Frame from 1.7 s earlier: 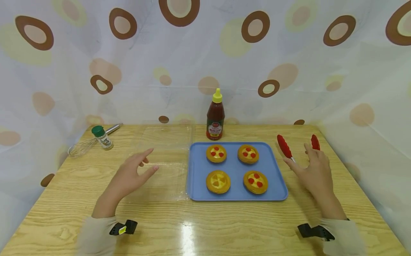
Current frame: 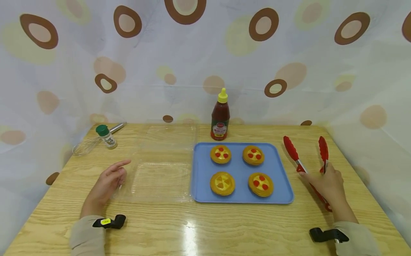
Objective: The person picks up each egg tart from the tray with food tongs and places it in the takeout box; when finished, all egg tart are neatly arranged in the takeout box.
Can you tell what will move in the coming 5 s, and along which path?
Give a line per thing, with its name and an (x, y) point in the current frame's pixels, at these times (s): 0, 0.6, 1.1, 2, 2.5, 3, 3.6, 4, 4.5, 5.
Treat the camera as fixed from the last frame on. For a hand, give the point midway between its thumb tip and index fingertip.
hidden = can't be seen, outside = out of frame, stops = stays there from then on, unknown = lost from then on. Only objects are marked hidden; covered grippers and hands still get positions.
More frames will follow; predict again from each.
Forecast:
red-tipped metal tongs: (302, 168) (303, 166) (305, 160) (285, 159) (267, 163) (252, 166) (243, 169) stops
right hand: (314, 166) (312, 170) (316, 163) (300, 154) (281, 155) (264, 158) (252, 159) stops

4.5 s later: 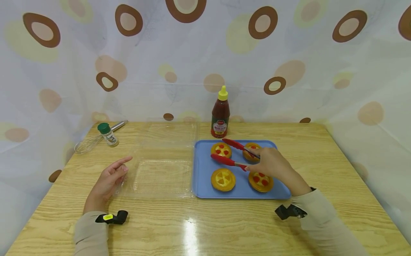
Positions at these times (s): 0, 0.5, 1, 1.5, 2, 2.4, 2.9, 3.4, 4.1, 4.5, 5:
red-tipped metal tongs: (241, 165) (241, 165) (245, 158) (235, 161) (211, 169) (190, 174) (175, 174) (168, 175) (167, 178) (166, 180) (175, 177)
egg tart with red toppings: (222, 151) (221, 151) (222, 141) (209, 144) (185, 153) (166, 162) (152, 164) (148, 165) stops
right hand: (250, 158) (250, 159) (253, 153) (244, 156) (220, 162) (201, 166) (185, 166) (178, 166) (176, 168) (178, 168) (188, 165)

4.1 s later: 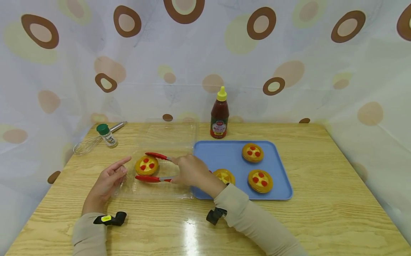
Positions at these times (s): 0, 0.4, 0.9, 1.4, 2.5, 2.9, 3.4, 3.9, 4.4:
red-tipped metal tongs: (166, 179) (165, 181) (174, 178) (184, 176) (222, 172) (236, 170) (253, 168) (264, 166) (274, 167)
right hand: (176, 168) (177, 169) (187, 166) (198, 164) (234, 160) (249, 160) (266, 159) (276, 157) (284, 158)

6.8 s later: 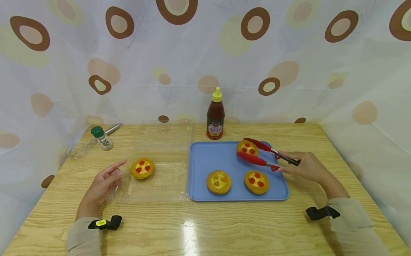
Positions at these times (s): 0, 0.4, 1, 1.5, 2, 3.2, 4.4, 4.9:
red-tipped metal tongs: (273, 165) (266, 164) (248, 166) (234, 170) (216, 171) (190, 173) (190, 176) (191, 178)
egg tart with red toppings: (247, 150) (240, 149) (220, 152) (204, 156) (186, 159) (168, 166) (171, 169) (171, 169)
right hand: (280, 159) (274, 158) (258, 160) (243, 163) (225, 164) (199, 166) stops

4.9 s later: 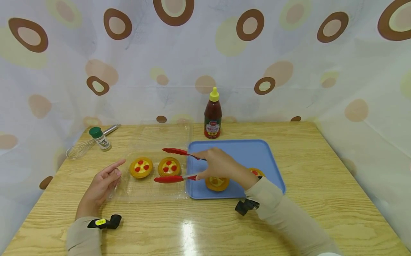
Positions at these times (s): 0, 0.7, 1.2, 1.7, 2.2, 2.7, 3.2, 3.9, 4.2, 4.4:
red-tipped metal tongs: (189, 176) (196, 176) (209, 177) (225, 179) (239, 187) (244, 193) (246, 193) stops
right hand: (198, 165) (206, 164) (220, 165) (236, 167) (249, 174) (253, 179) (254, 182) stops

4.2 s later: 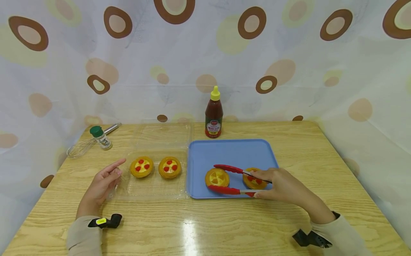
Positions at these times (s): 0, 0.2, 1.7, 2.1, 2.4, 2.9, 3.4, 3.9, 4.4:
red-tipped metal tongs: (248, 191) (248, 191) (217, 182) (198, 184) (190, 183) (177, 184) (170, 183) (168, 184) (166, 184)
egg tart with yellow toppings: (217, 179) (217, 179) (183, 172) (164, 177) (156, 178) (148, 181) (142, 183) stops
right hand: (256, 182) (256, 182) (227, 174) (208, 175) (199, 174) (187, 173) (181, 175) (178, 176) (177, 175)

